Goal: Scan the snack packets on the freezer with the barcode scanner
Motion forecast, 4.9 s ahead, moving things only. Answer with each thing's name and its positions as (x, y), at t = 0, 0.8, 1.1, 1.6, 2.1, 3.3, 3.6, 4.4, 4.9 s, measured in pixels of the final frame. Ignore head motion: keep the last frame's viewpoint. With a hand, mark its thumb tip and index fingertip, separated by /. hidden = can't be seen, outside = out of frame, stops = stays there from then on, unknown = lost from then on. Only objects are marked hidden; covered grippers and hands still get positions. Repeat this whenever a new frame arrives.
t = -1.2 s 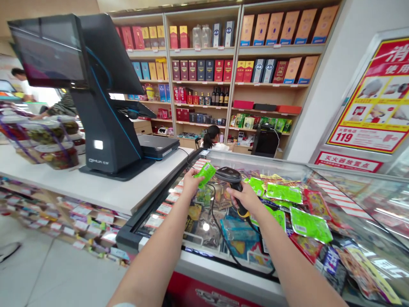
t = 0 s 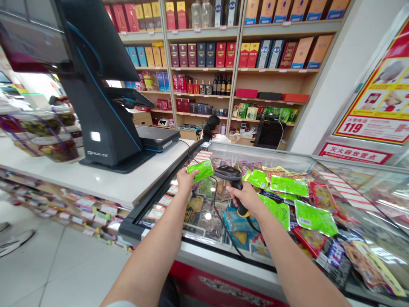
black and yellow barcode scanner: (233, 181) (301, 177) (344, 192) (381, 215) outside (392, 260) (326, 189) (293, 187) (284, 196)
green snack packet: (201, 171) (259, 164) (294, 174) (299, 175) stops
green snack packet: (276, 212) (276, 212) (276, 212) (276, 212) (276, 212) (270, 215) (248, 172) (252, 164) (254, 167)
green snack packet: (315, 218) (315, 218) (315, 218) (340, 220) (317, 213) stops
left hand: (198, 171)/(194, 169) (262, 165)/(253, 164) (288, 168)/(280, 159) (333, 232)/(336, 214) (338, 254)/(351, 247) (256, 205)/(257, 199) (236, 166)/(238, 164) (243, 164)/(241, 162) (245, 162)/(244, 164)
right hand: (225, 189)/(232, 190) (289, 179)/(294, 184) (329, 189)/(330, 195) (366, 210)/(360, 212) (397, 256)/(389, 260) (377, 264)/(360, 254) (314, 193)/(314, 197) (283, 194)/(287, 197) (273, 201)/(276, 202)

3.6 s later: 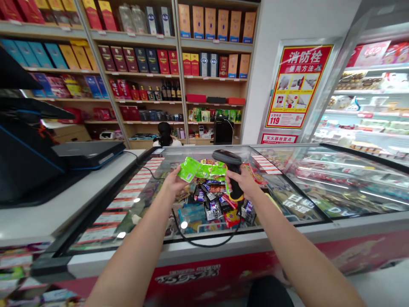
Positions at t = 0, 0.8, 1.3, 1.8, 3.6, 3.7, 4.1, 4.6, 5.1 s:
black and yellow barcode scanner: (232, 167) (219, 172) (215, 181) (218, 184) (149, 201) (144, 202) (144, 202) (210, 183) (256, 183)
green snack packet: (190, 170) (193, 162) (193, 164) (194, 165) hidden (120, 192) (126, 190) (119, 197) (119, 197)
left hand: (182, 167)/(185, 165) (189, 164)/(188, 163) stops
right hand: (224, 172)/(229, 175) (212, 179)/(218, 181) (207, 187)/(212, 188) (209, 192)/(215, 193) (137, 211)/(146, 209) (131, 213)/(140, 210) (133, 213)/(141, 210) (200, 188)/(203, 188) (248, 184)/(248, 185)

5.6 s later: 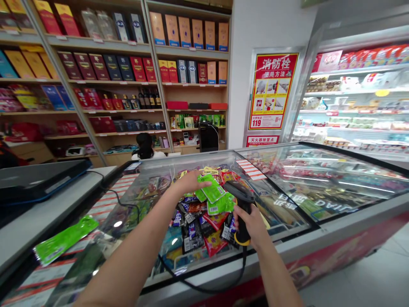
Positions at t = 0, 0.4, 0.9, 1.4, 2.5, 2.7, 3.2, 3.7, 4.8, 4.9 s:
black and yellow barcode scanner: (242, 202) (242, 204) (240, 206) (199, 201) (190, 212) (189, 213) (188, 213) (189, 209) (185, 205) (184, 202)
green snack packet: (212, 188) (208, 184) (208, 183) (166, 185) (171, 190) (173, 190) (174, 188) (174, 187) (168, 187) (164, 188)
left hand: (208, 175)/(203, 176) (216, 181)/(205, 183) (204, 178)/(200, 180) (166, 187)/(165, 181) (166, 187)/(167, 182) (164, 185)/(169, 182) (165, 182)/(168, 182) (162, 182)/(167, 181) (156, 184)/(161, 183) (152, 186)/(156, 183)
right hand: (232, 205)/(236, 209) (232, 207)/(234, 207) (229, 210)/(232, 209) (189, 214)/(197, 211) (181, 227)/(190, 223) (180, 227)/(189, 222) (179, 227)/(187, 223) (180, 220)/(187, 217) (177, 214)/(184, 213) (174, 212)/(181, 211)

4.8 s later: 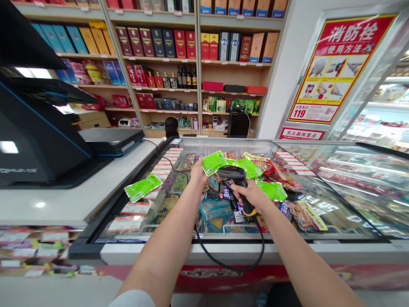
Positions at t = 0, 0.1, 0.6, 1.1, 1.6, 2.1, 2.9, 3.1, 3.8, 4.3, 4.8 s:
black and yellow barcode scanner: (236, 180) (235, 177) (203, 175) (199, 176) (232, 175) (284, 183) (275, 186) (274, 189) (268, 182) (253, 169) (256, 173)
green snack packet: (213, 162) (210, 162) (165, 162) (147, 174) stops
green snack packet: (249, 168) (249, 168) (249, 168) (249, 168) (249, 168) (248, 166) (240, 160) (242, 164) (239, 161) (225, 149) (227, 153)
left hand: (201, 158)/(205, 157) (197, 158)/(201, 156) (154, 157)/(159, 157) (143, 173)/(141, 167) (206, 166)/(202, 165) (238, 152)/(238, 159) (233, 155)/(228, 153) (233, 156)/(229, 156) (230, 154)/(227, 156) (213, 147)/(212, 149) (215, 150)/(215, 152)
right hand: (230, 186)/(234, 187) (227, 184)/(231, 184) (194, 182)/(198, 180) (191, 183)/(195, 182) (222, 179)/(223, 178) (273, 186)/(274, 188) (266, 193)/(270, 198) (264, 196)/(268, 199) (261, 186)/(262, 188) (248, 175)/(251, 177) (250, 180)/(253, 182)

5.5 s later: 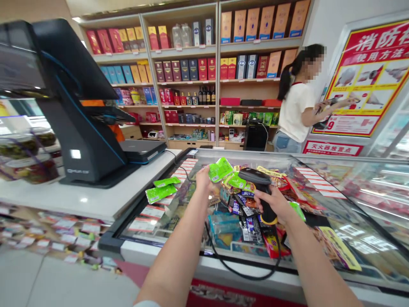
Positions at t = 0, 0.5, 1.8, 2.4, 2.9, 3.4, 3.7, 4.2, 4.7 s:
black and yellow barcode scanner: (260, 186) (226, 189) (318, 225) (335, 239) (316, 231) (320, 229) (322, 227) (340, 230) (328, 228)
green snack packet: (220, 169) (174, 180) (176, 184) stops
green snack packet: (295, 211) (295, 211) (295, 211) (281, 190) (267, 183) (265, 180) (273, 180) (287, 183) (275, 177)
left hand: (211, 165)/(210, 167) (171, 173)/(170, 175) (286, 199)/(279, 196) (282, 189)/(275, 183) (262, 177)/(253, 175) (252, 175)/(251, 173) (264, 172)/(263, 171) (277, 175)/(275, 173) (264, 170)/(264, 170)
right hand: (252, 191)/(255, 193) (218, 195)/(223, 197) (304, 227)/(305, 230) (321, 238)/(315, 234) (301, 235)/(305, 240) (304, 235)/(311, 244) (306, 231)/(312, 235) (325, 233)/(322, 229) (312, 233)/(316, 234)

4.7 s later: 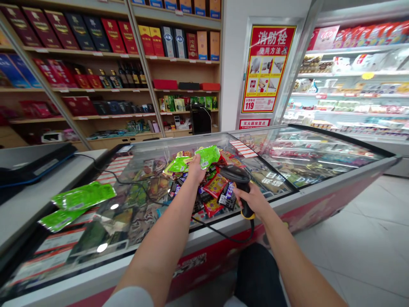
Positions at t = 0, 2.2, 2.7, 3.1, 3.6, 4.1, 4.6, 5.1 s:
black and yellow barcode scanner: (240, 182) (169, 178) (200, 166) (225, 166) (224, 170) (215, 171) (190, 176) (194, 172)
green snack packet: (208, 156) hidden (94, 189) stops
green snack packet: (179, 165) (179, 165) (179, 165) (183, 166) (173, 175) (170, 167) (166, 162) (169, 163)
right hand: (231, 190)/(235, 189) (159, 185)/(166, 184) (191, 171)/(195, 172) (218, 170)/(217, 168) (216, 173)/(217, 173) (208, 176)/(208, 175) (182, 184)/(188, 183) (186, 179)/(190, 178)

